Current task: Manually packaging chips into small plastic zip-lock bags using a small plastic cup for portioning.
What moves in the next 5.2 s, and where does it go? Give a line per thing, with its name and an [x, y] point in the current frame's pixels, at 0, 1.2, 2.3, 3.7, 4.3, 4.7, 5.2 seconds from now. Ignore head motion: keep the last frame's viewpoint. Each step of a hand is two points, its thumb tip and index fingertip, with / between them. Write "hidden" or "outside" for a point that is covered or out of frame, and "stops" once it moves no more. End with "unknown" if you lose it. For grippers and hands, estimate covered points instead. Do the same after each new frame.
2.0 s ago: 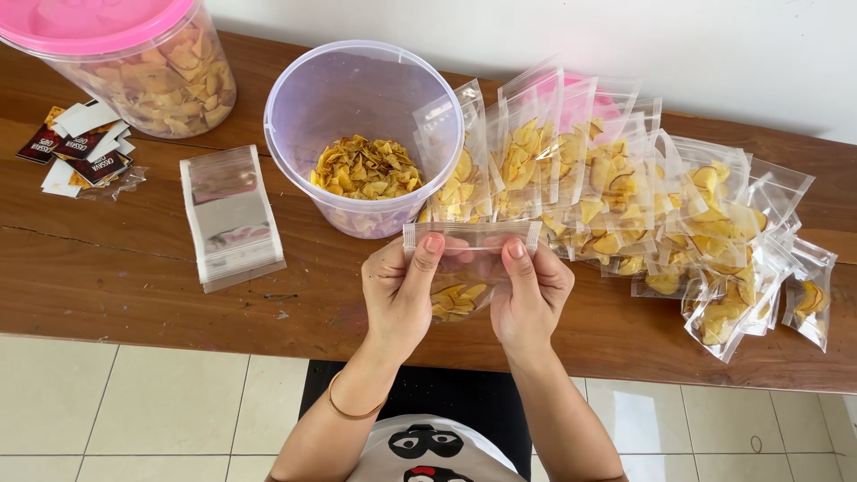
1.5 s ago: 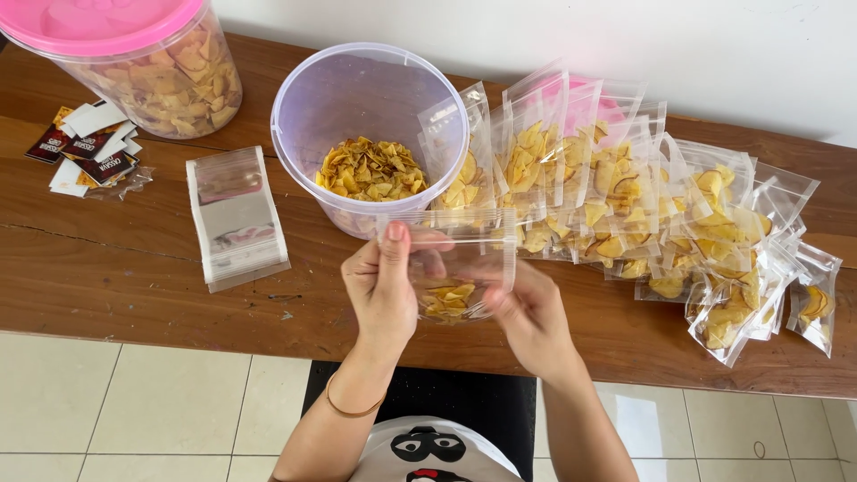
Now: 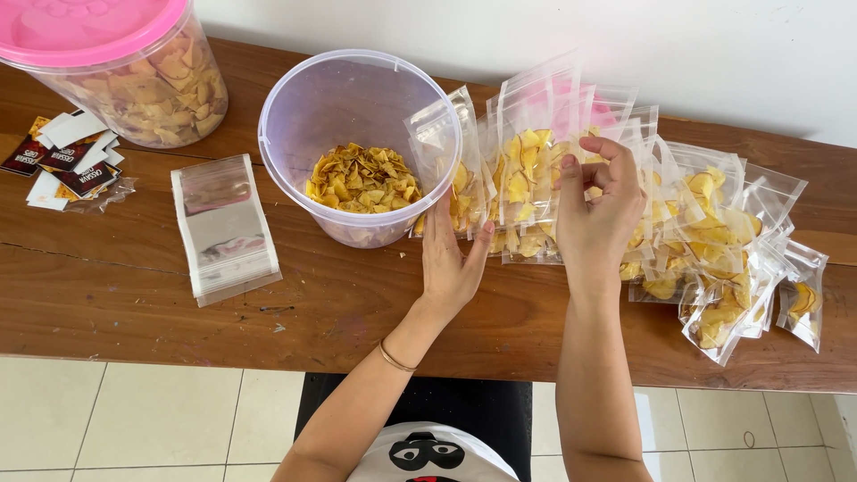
clear zip-lock bag filled with chips: [533, 155] [512, 163] [494, 166] stops
left hand: [493, 223]/[452, 182] [460, 215]/[462, 213] [486, 237]/[465, 199] [276, 221]/[167, 184] [260, 214]/[156, 184] [265, 214]/[157, 188] [248, 211]/[148, 190]
right hand: [570, 155]/[578, 143] [543, 163]/[544, 157] [502, 247]/[505, 236] [506, 292]/[505, 291] [501, 290]/[499, 291] stops

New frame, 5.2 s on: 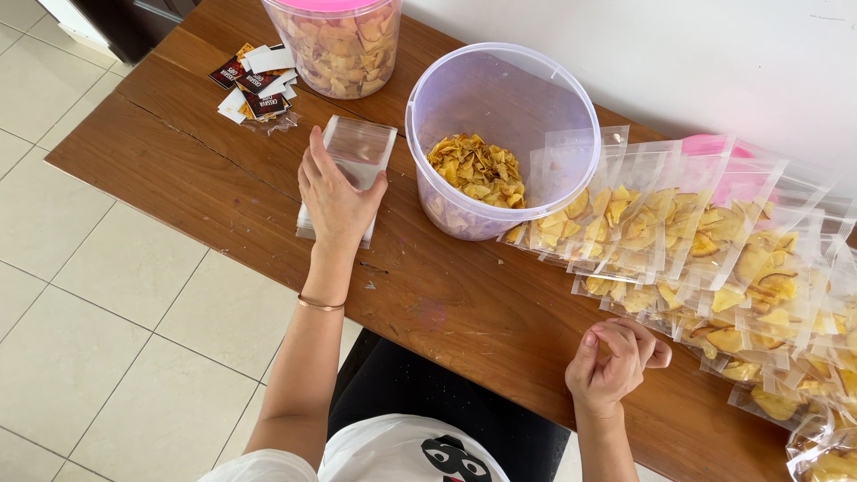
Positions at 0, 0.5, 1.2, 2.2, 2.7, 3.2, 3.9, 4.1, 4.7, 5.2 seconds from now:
clear zip-lock bag: [348, 177] [316, 120] [473, 214] [587, 323] [560, 304] [575, 313] [577, 289] [606, 322] [644, 243] [724, 260]
left hand: [381, 174]/[315, 129] [342, 147]/[285, 127] [390, 209]/[501, 188] [609, 368]/[572, 376] [613, 357]/[567, 349] [609, 357]/[574, 349] [612, 329]/[585, 338] [641, 396]/[610, 389] [642, 330]/[689, 279] [654, 324]/[690, 291]
right hand: [598, 332]/[594, 332] [596, 329]/[593, 330] [511, 401]/[529, 392] [706, 367]/[684, 344] [599, 364]/[585, 327] [588, 373]/[586, 327] [612, 336]/[614, 300] [636, 380]/[638, 340] [640, 331]/[646, 301] [677, 291]/[705, 274]

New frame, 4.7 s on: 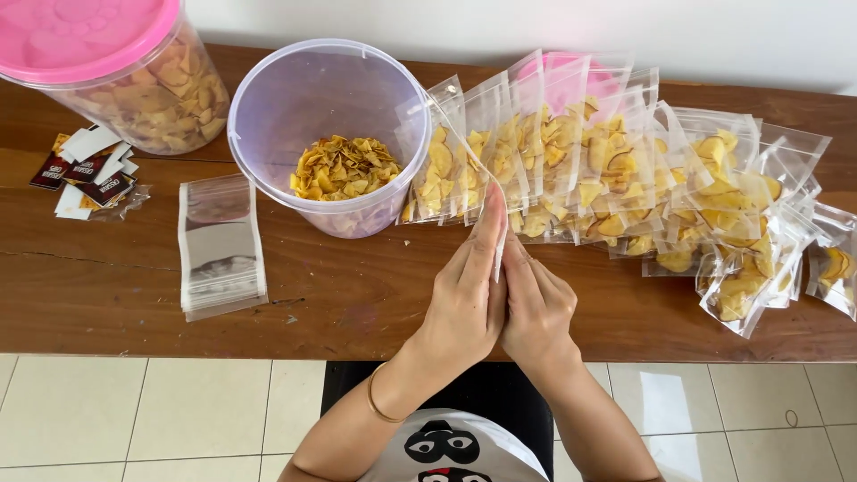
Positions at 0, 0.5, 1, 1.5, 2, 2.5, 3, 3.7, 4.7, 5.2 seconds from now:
clear zip-lock bag: [482, 181] [552, 167] [524, 174] [489, 196] [346, 223] [305, 234] [13, 257] [102, 162] [153, 167] [144, 162]
left hand: [503, 259]/[508, 200] [518, 248]/[525, 208] [519, 232]/[553, 196] [488, 277]/[461, 146] [399, 257]/[333, 161] [366, 267]/[357, 181] outside [85, 167]/[119, 126] [126, 159]/[157, 123] [112, 161]/[152, 125]
right hand: [504, 260]/[501, 231] [523, 211]/[534, 188] [516, 231]/[528, 198] [523, 251]/[508, 236] [456, 282]/[464, 255] [386, 296]/[380, 259] [393, 243]/[376, 218] [343, 146]/[348, 156] [328, 193]/[322, 178] [330, 174]/[327, 160]

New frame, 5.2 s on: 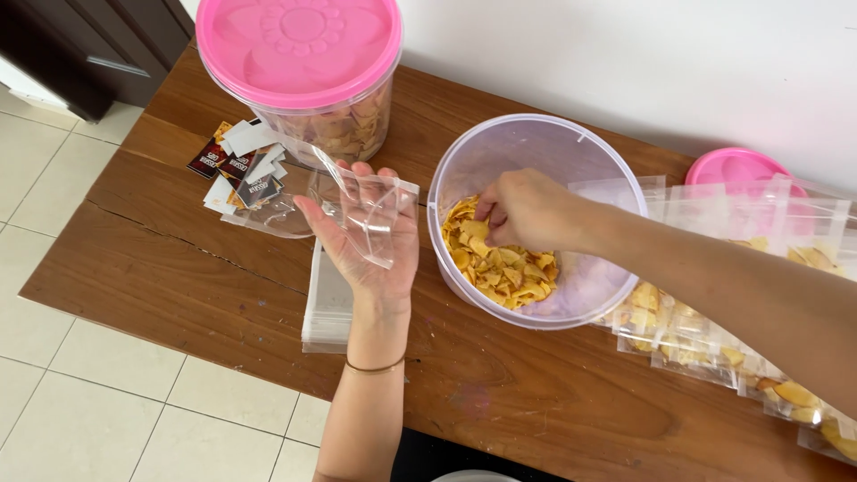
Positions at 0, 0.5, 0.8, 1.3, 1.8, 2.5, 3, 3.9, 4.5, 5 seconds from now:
clear zip-lock bag: [325, 204] [300, 245] [422, 268] [456, 273] [319, 231] [317, 225] [318, 221] [297, 235] [432, 212] [448, 215]
single yellow chip: hidden [562, 239] [591, 369] [504, 316] [352, 248] [343, 240] [344, 238] [343, 245] [483, 244] [502, 246]
small bunch of yellow chips: hidden hidden hidden hidden hidden hidden hidden [557, 212] [584, 257] [579, 256]
left hand: [300, 200]/[341, 165] [263, 242]/[336, 202] [381, 252]/[460, 235] [433, 270]/[506, 241] [283, 249]/[350, 186] [285, 247]/[341, 184] [292, 240]/[342, 183] [287, 244]/[339, 185] [444, 242]/[457, 161] [446, 236]/[472, 160]
right hand: [488, 245]/[486, 226] [572, 252]/[574, 256] [623, 384]/[619, 392] [584, 329]/[536, 314] [555, 232]/[542, 227] [486, 224]/[490, 225] [480, 206]/[497, 219] [572, 223]/[574, 234] [600, 253]/[622, 285] [607, 243]/[587, 261]

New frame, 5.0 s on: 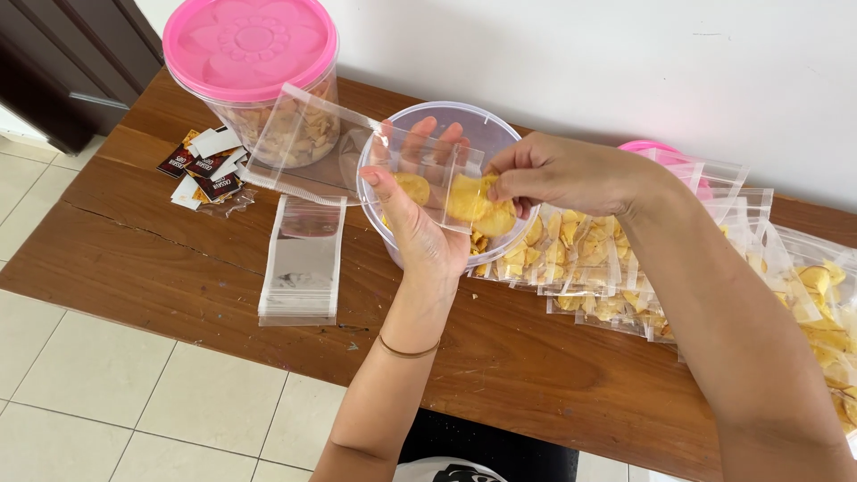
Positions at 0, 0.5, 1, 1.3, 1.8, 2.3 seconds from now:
clear zip-lock bag: [362, 163] [369, 175] [383, 169] [381, 167] [393, 168] [389, 183]
single yellow chip: [408, 189] [391, 178] [387, 176] [382, 176] [389, 177] [391, 186]
small bunch of yellow chips: [479, 202] [439, 174] [418, 176] [414, 173] [417, 180] [408, 190]
left hand: [356, 175]/[382, 123] [342, 169]/[376, 140] [335, 168]/[393, 141] [326, 167]/[390, 139] [339, 169]/[416, 130] [362, 178]/[417, 156]
right hand: [497, 188]/[488, 208] [460, 150]/[454, 161] [444, 180]/[430, 157] [492, 165]/[451, 168] [497, 201]/[462, 176] [464, 217]/[413, 198]

